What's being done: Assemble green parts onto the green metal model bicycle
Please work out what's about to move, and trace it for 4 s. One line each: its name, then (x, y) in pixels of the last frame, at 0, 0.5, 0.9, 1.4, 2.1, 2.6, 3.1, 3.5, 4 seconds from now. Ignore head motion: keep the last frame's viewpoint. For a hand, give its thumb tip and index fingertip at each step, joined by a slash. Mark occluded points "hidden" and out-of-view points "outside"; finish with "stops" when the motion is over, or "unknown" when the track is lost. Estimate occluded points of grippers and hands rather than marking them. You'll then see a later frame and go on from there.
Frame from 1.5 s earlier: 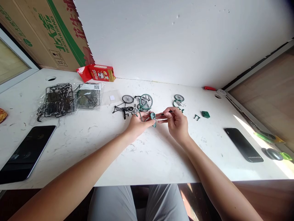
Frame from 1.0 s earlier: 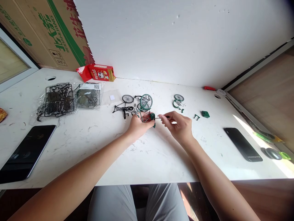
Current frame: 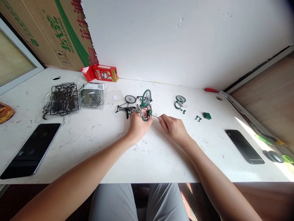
right hand: (160, 119)/(161, 124) (159, 119)/(160, 124) (160, 116)/(160, 124) (159, 119)/(159, 124) (160, 117)/(160, 123) (162, 115)/(160, 126) (161, 115)/(161, 123) (161, 115)/(160, 125) (162, 113)/(161, 124)

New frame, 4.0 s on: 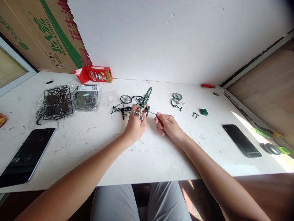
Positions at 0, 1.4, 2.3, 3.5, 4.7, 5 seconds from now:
green metal model bicycle: (143, 106) (148, 108) (149, 109) (152, 116) (149, 111) (149, 111)
small black-handled screwdriver: (156, 115) hidden hidden (155, 127) stops
left hand: (145, 113)/(150, 107) (155, 118)/(153, 113) (156, 119)/(154, 115) (156, 120)/(155, 116) (158, 119)/(155, 115) (156, 116)/(155, 114)
right hand: (157, 111)/(157, 123) (157, 115)/(156, 115) stops

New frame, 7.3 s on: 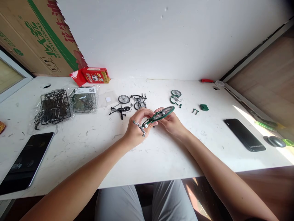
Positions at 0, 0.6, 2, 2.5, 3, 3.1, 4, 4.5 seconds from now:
left hand: (160, 123)/(155, 117) (158, 121)/(154, 117) (157, 121)/(156, 118) (155, 122)/(154, 118) (158, 122)/(156, 117) (158, 122)/(156, 117) (157, 121)/(151, 116) (154, 117)/(153, 115)

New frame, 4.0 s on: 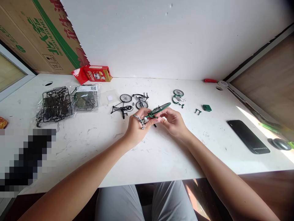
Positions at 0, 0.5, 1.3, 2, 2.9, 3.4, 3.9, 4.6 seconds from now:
green metal model bicycle: (153, 114) (156, 113) (155, 113) (155, 114) (144, 106) (144, 106) (144, 108) (147, 106)
left hand: (160, 121)/(153, 115) (157, 117)/(155, 115) (157, 117)/(155, 116) (156, 120)/(153, 115) (150, 108)/(148, 108) (153, 111)/(148, 106) stops
right hand: (157, 119)/(156, 116) (158, 116)/(157, 116) (158, 117)/(158, 116) (156, 118)/(155, 118) (156, 116)/(156, 111) (166, 105)/(168, 101) (179, 93)/(177, 93) (162, 110)/(161, 105)

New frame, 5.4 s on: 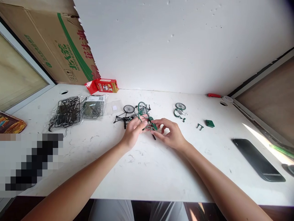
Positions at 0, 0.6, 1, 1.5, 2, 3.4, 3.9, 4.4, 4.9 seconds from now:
green metal model bicycle: (145, 118) (144, 117) (146, 117) (146, 118) (146, 117) (149, 121) (149, 123) (148, 123) (145, 120)
curved green fender: (175, 114) (175, 113) (174, 112) (167, 109) (162, 116) (160, 117) stops
small pedal crank piece: hidden hidden hidden hidden hidden (179, 117) (178, 118) (166, 118) (156, 126)
left hand: (147, 120)/(148, 116) (152, 126)/(147, 118) (155, 132)/(149, 118) (155, 133)/(150, 118) (155, 131)/(150, 118) (150, 137)/(152, 123) (149, 125)/(152, 125) (154, 130)/(151, 125) (152, 128)/(149, 122)
right hand: (153, 132)/(151, 123) (167, 118)/(168, 119) (176, 116)/(176, 117) (169, 115)/(169, 117) (164, 121)/(164, 122) (191, 111)/(187, 113) (176, 117)/(176, 118) (168, 116)/(163, 118) (157, 127)/(156, 126)

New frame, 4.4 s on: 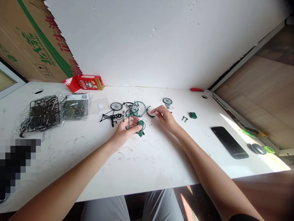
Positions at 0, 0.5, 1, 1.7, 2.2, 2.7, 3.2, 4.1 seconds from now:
small pedal crank piece: (153, 113) (143, 121) (142, 123) hidden hidden hidden hidden hidden
left hand: (142, 125)/(139, 120) (140, 123)/(137, 117) (141, 123)/(138, 121) (141, 124)/(137, 122) (142, 123)/(140, 122) stops
right hand: (156, 111)/(151, 113) (144, 122)/(144, 121) (143, 124)/(140, 124) (175, 106)/(171, 106) (172, 108)/(170, 110) (169, 105)/(169, 107) (141, 122)/(140, 124) (141, 122)/(141, 124)

